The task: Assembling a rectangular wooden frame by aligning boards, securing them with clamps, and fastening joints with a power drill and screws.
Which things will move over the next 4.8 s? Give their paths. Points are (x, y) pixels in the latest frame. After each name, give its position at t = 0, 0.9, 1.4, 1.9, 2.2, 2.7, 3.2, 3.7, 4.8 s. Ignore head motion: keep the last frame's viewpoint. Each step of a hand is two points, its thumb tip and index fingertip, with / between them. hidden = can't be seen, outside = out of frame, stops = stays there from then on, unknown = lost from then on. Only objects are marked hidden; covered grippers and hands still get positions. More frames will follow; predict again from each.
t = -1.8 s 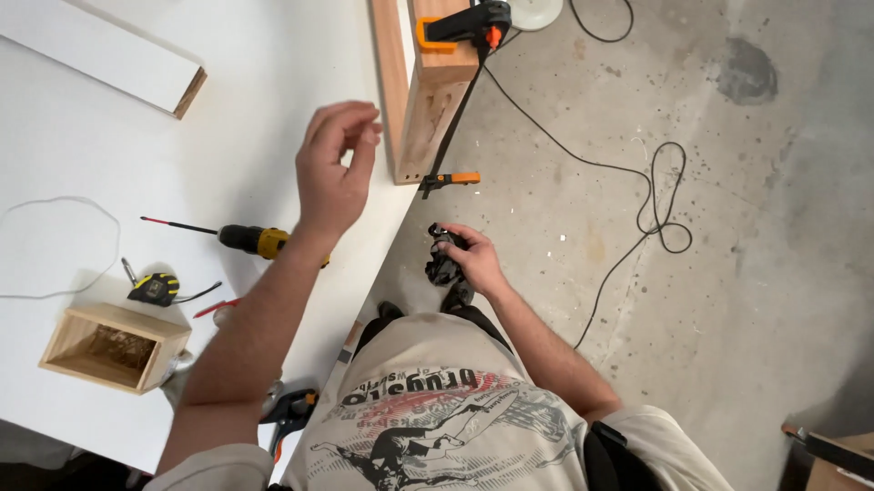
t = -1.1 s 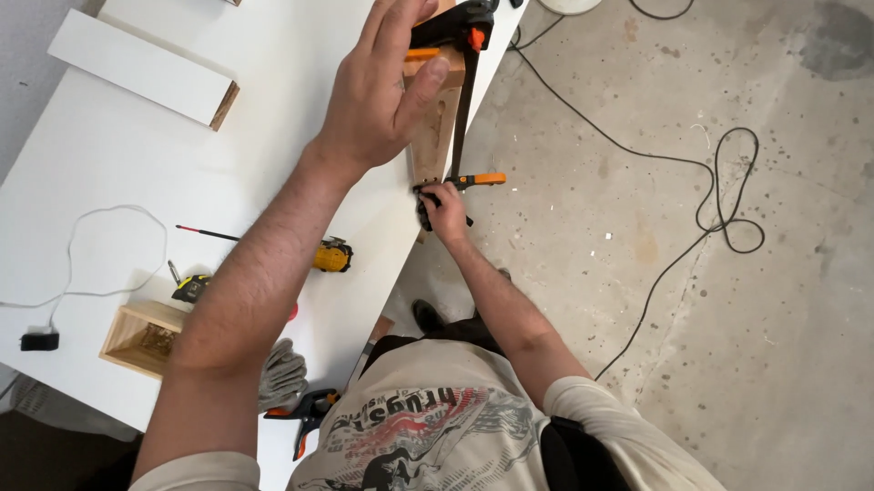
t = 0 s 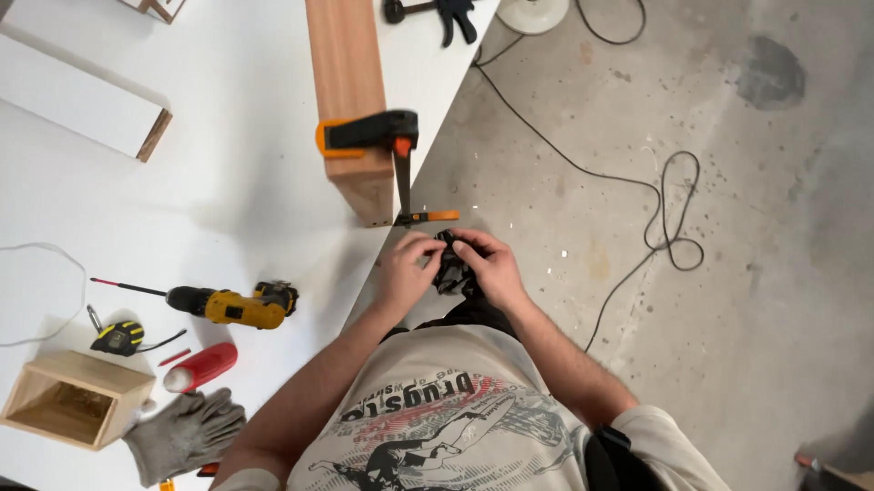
black rag: (452, 266) (395, 186) (431, 128) outside outside outside outside hidden outside
rectangular wooden frame: (348, 75) (339, 43) outside outside outside outside outside outside outside
left hand: (439, 248)/(443, 244) outside/(348, 11) (409, 25)/(355, 13) (460, 89)/(430, 55) outside outside outside outside outside
right hand: (450, 242)/(452, 230) (388, 189)/(382, 194) (417, 121)/(406, 118) outside outside outside outside outside outside

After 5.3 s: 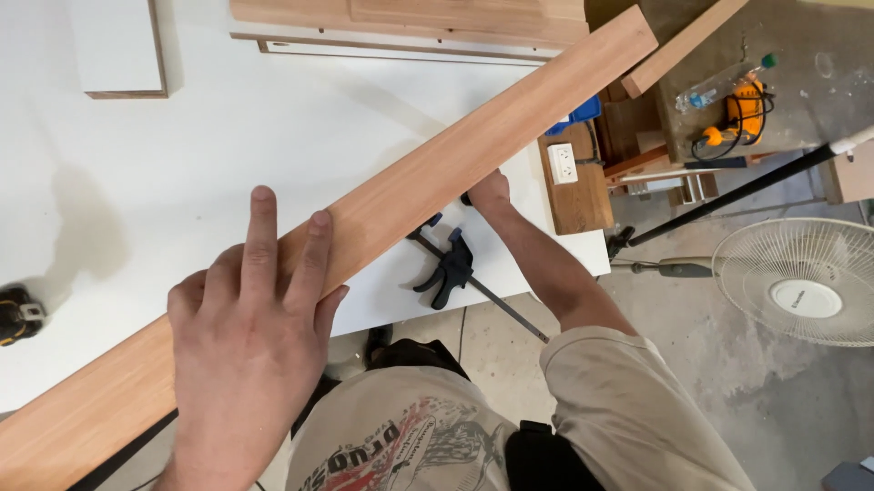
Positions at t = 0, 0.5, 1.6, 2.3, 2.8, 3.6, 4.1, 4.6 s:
black rag: (466, 199) (469, 197) (362, 333) (93, 468) (255, 484) (519, 126) (569, 178) (444, 304)
rectangular wooden frame: (382, 211) (381, 213) (409, 191) (318, 273) (354, 231) (410, 164) (410, 148) (166, 369)
left hand: (337, 281)/(319, 220) (335, 280)/(318, 222) (345, 332)/(308, 230) (290, 346)/(245, 330) unknown
right hand: (494, 227)/(492, 218) (485, 184)/(486, 179) (350, 308)/(334, 294) (110, 435)/(116, 437) (252, 449)/(224, 448) (560, 85)/(547, 85) (592, 162)/(582, 144) (451, 280)/(443, 260)

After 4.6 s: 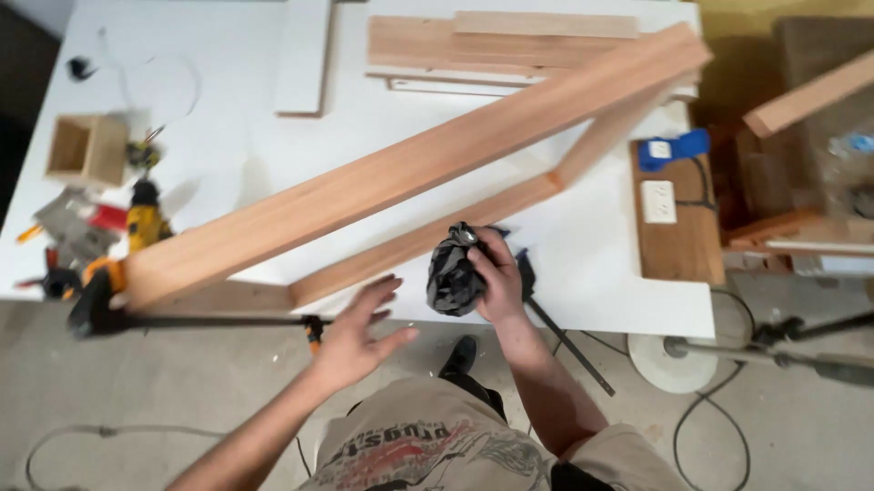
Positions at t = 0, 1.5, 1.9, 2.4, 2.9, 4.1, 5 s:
black rag: (455, 273) outside (29, 258) (12, 264) stops
rectangular wooden frame: (417, 170) (417, 170) (417, 170) (417, 170) (417, 170) (439, 163) (392, 186)
orange and black bar clamp: (198, 322) (198, 322) (198, 322) (198, 322) (198, 322) (198, 322) (232, 315)
black bar clamp with blue pads: (530, 289) (530, 289) (530, 289) (530, 289) (530, 289) (549, 269) (559, 270)
left hand: (407, 329)/(399, 286) outside (12, 266)/(15, 248) outside/(15, 341) (125, 390)/(117, 385) (163, 256)/(175, 258) (157, 292)/(172, 270)
right hand: (469, 254)/(465, 236) (120, 337)/(118, 332) (100, 329)/(108, 328) outside/(15, 306) (232, 452)/(234, 455) (520, 299)/(522, 276) (291, 327)/(320, 336)

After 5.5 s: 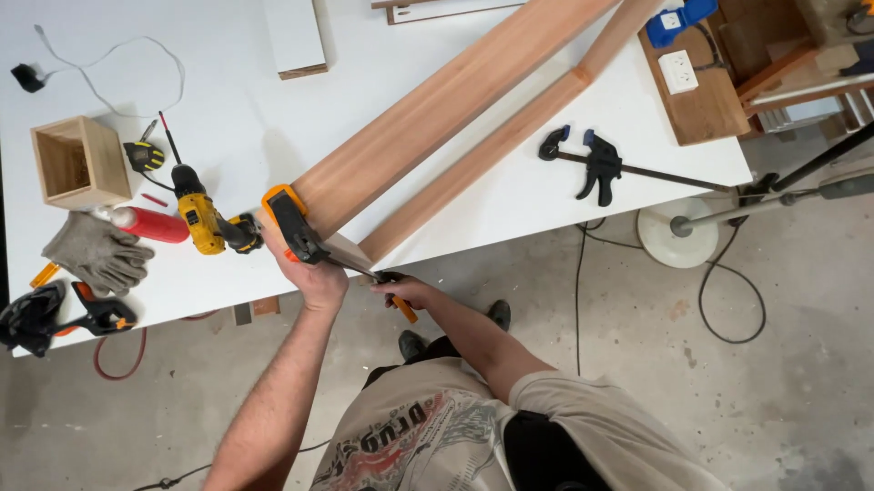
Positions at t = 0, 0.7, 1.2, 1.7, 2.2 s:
orange and black bar clamp: (348, 266) (445, 298) (540, 321) (625, 306) (606, 265)
left hand: (305, 261)/(285, 209) (335, 243)/(263, 202) (491, 389)/(484, 316) (614, 264)/(644, 268) (560, 239)/(568, 222)
right hand: (372, 290)/(389, 281) (472, 321)/(485, 308) (531, 343)/(530, 339) (576, 308)/(583, 309) (590, 257)/(587, 263)

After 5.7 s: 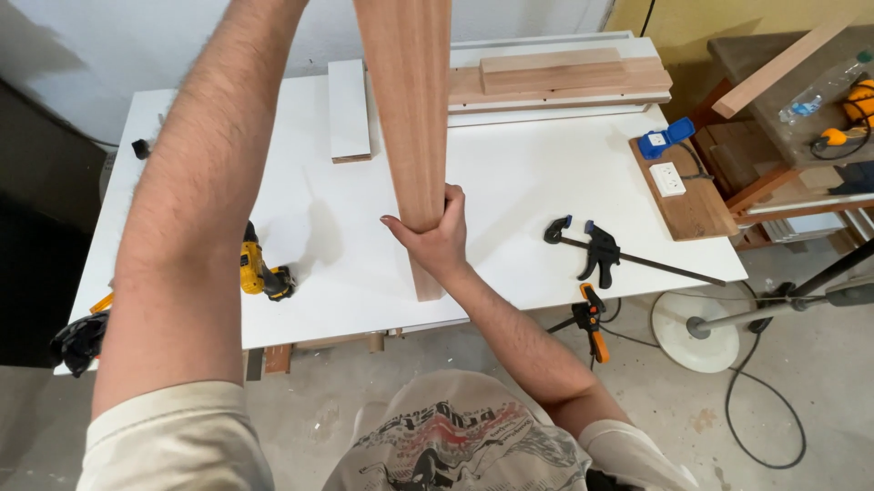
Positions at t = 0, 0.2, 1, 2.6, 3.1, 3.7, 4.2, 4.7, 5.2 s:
rectangular wooden frame: (414, 123) (437, 109) (435, 122) hidden hidden (476, 341) (240, 423) (216, 401) (221, 381)
right hand: (388, 223)/(440, 192) (398, 224)/(450, 191) (457, 327)/(415, 314) (569, 409)/(568, 436) (612, 354)/(728, 268) (511, 402)/(518, 364) (494, 452)/(512, 437) (475, 452)/(497, 446) (464, 455)/(484, 448)

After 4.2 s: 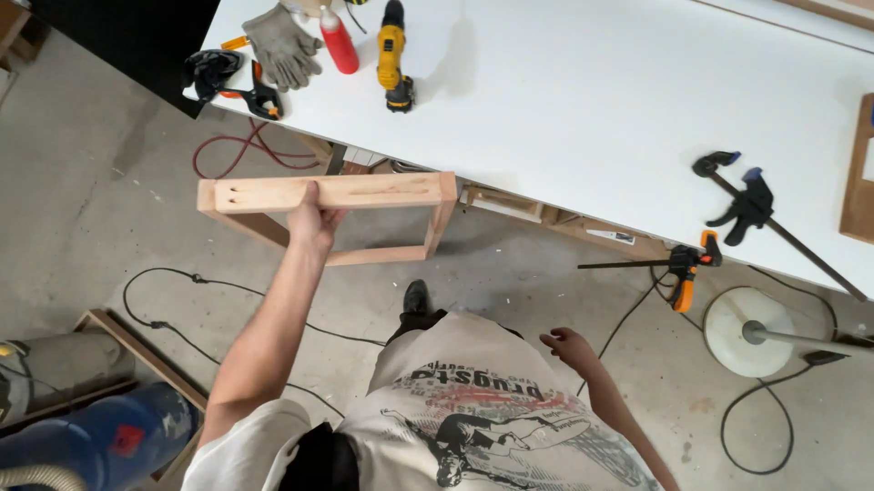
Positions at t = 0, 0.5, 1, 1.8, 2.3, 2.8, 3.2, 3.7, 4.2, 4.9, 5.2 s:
rectangular wooden frame: (335, 211) (303, 189) (309, 174) (328, 180) (328, 180) hidden hidden hidden hidden hidden hidden
short wooden board: outside outside outside outside outside outside outside outside (760, 89) stops
left hand: (310, 182)/(316, 195) (288, 161)/(292, 181) (296, 147)/(296, 169) (346, 162)/(347, 159) (532, 246)/(563, 196) (549, 161)/(525, 172) (555, 177)/(547, 183) (552, 169)/(544, 172) (572, 144)/(563, 147) (556, 171)/(548, 171) (556, 175)/(546, 176)
right hand: (536, 335)/(553, 332) (522, 328)/(539, 332) (512, 325)/(528, 328) (499, 301)/(501, 302) (585, 195)/(523, 175) (723, 110)/(718, 134) (817, 12)/outside outside (752, 111)/(768, 82) (827, 21)/outside (837, 19)/outside

